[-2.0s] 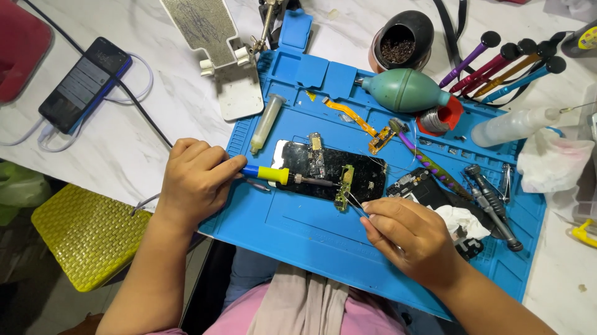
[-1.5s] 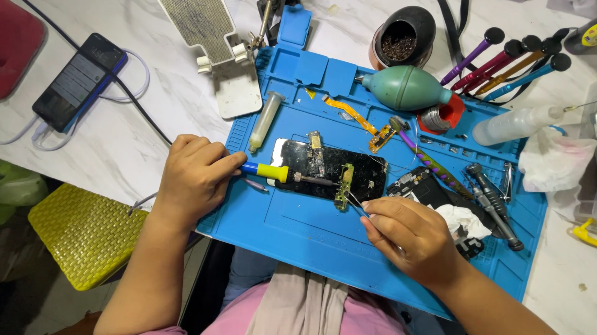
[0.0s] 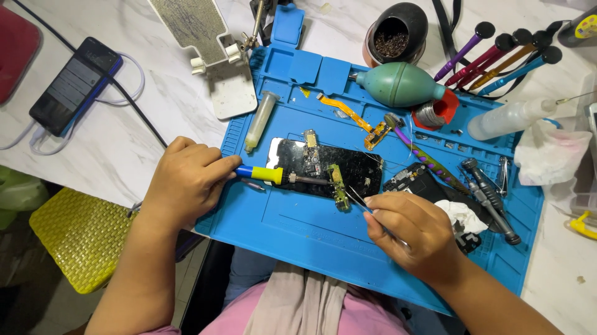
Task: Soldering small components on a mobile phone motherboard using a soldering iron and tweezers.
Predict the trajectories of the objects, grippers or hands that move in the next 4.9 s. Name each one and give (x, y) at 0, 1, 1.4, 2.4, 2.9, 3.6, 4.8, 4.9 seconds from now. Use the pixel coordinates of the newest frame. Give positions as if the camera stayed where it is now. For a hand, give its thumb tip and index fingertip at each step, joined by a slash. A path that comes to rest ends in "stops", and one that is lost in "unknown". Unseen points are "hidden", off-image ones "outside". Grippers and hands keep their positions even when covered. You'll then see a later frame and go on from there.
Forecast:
left hand: (232, 167)/(236, 163) (233, 171)/(234, 169) (231, 178)/(233, 175) stops

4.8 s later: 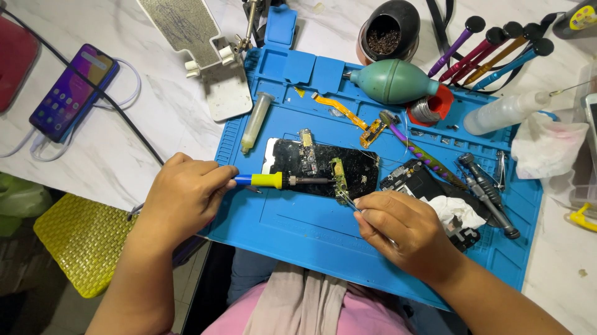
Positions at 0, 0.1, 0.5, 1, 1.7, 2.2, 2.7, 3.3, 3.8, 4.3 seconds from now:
blue and yellow soldering iron: (254, 180) (252, 179) (253, 179) (254, 180) (255, 179) (256, 179) (256, 181) (287, 184) (434, 234) (378, 196)
metal tweezers: (365, 218) (365, 218) (365, 217) (365, 216) (367, 216) (372, 214) (377, 211) (405, 225) (483, 240) (529, 249)
small green circuit board: (340, 181) (340, 181) (341, 181) (341, 179) (343, 180) (343, 181) (343, 183) (371, 197) (448, 213) (493, 223)
left hand: (230, 180)/(231, 179) (228, 179)/(231, 178) (230, 178)/(233, 176) (231, 179)/(233, 177) (232, 178)/(234, 179) (233, 179)/(235, 178) (236, 181)/(243, 170) (270, 175)/(276, 172) (417, 201)/(427, 211) (366, 193)/(370, 179)
right hand: (356, 218)/(363, 219) (356, 217)/(364, 218) (356, 217)/(363, 218) (357, 216)/(364, 217) (358, 215)/(365, 216) (361, 212)/(368, 214) (363, 200)/(369, 212) (395, 221)/(402, 222) unknown

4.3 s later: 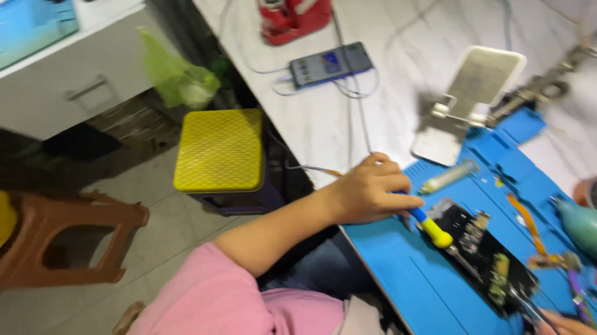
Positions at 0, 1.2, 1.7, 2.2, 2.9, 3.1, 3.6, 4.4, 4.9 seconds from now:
blue and yellow soldering iron: (425, 222) (310, 179) (312, 182) (311, 181) (309, 181) (309, 182) (306, 181) (310, 182) (311, 181)
metal tweezers: (532, 310) (421, 233) stops
small green circuit board: (499, 278) (388, 199) stops
left hand: (416, 217)/(419, 206) (299, 180)/(295, 164) (301, 179)/(300, 167) (300, 176)/(299, 167) (298, 177)/(298, 168) (297, 177)/(297, 168) (293, 176)/(293, 168) (299, 177)/(297, 168) (300, 177)/(298, 168)
right hand: (541, 330)/(533, 304) (407, 228)/(413, 227) (402, 224)/(409, 227) (403, 222)/(410, 227) stops

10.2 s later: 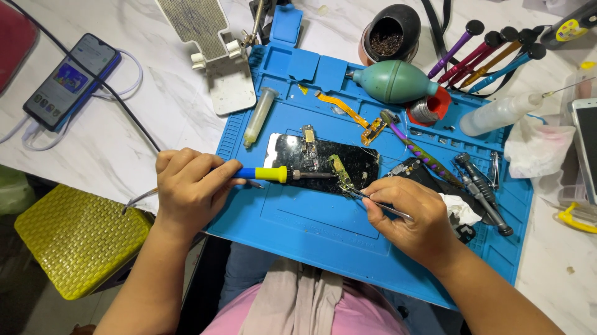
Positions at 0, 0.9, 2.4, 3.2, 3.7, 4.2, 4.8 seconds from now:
blue and yellow soldering iron: (257, 173) (257, 175) (264, 184) (257, 185) (264, 185) stops
left hand: (244, 172)/(240, 162) (245, 174)/(240, 163) (250, 186)/(244, 178) stops

